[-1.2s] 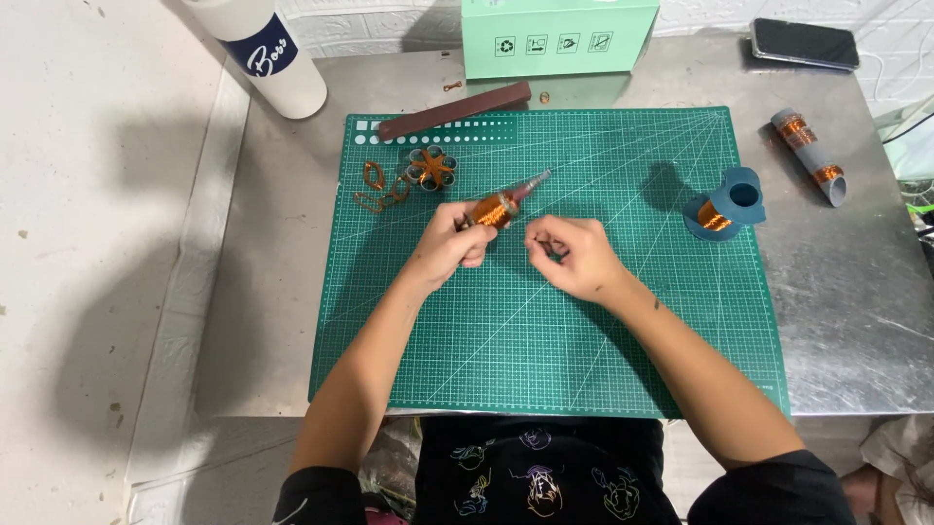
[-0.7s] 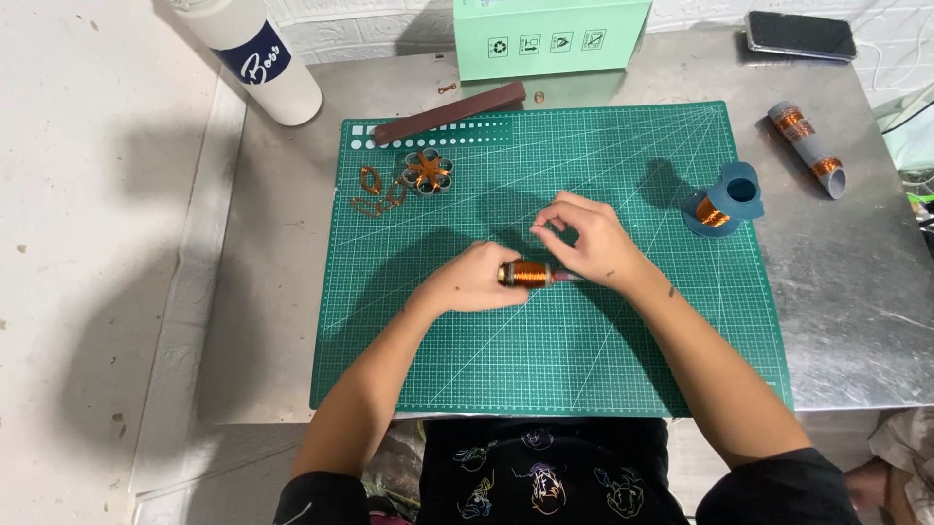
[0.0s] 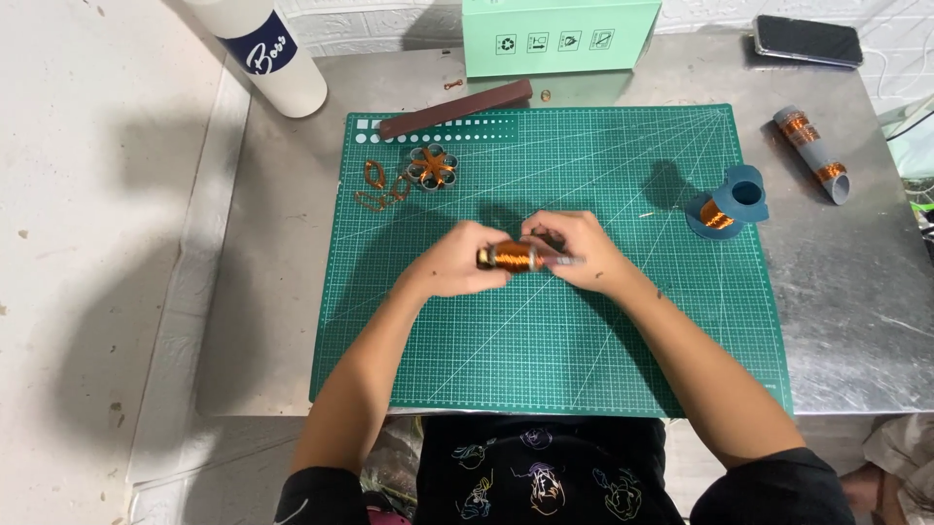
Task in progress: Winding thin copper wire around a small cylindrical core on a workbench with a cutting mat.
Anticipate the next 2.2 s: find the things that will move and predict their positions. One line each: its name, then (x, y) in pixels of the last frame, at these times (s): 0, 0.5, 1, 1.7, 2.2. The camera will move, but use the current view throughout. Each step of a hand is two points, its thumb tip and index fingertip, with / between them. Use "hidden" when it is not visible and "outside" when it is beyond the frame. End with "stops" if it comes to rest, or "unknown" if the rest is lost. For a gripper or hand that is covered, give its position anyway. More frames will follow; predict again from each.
copper-wrapped cylindrical tool with pointed tip: (514, 257) (514, 239) (502, 263) (501, 206) (517, 286)
blue spool of copper wire: (725, 206) (707, 207) (665, 215) (639, 222) (607, 233)
left hand: (504, 273)/(513, 272) (517, 259)/(508, 261) (498, 278)/(496, 288) (503, 231)/(500, 235) (511, 301)/(488, 302)

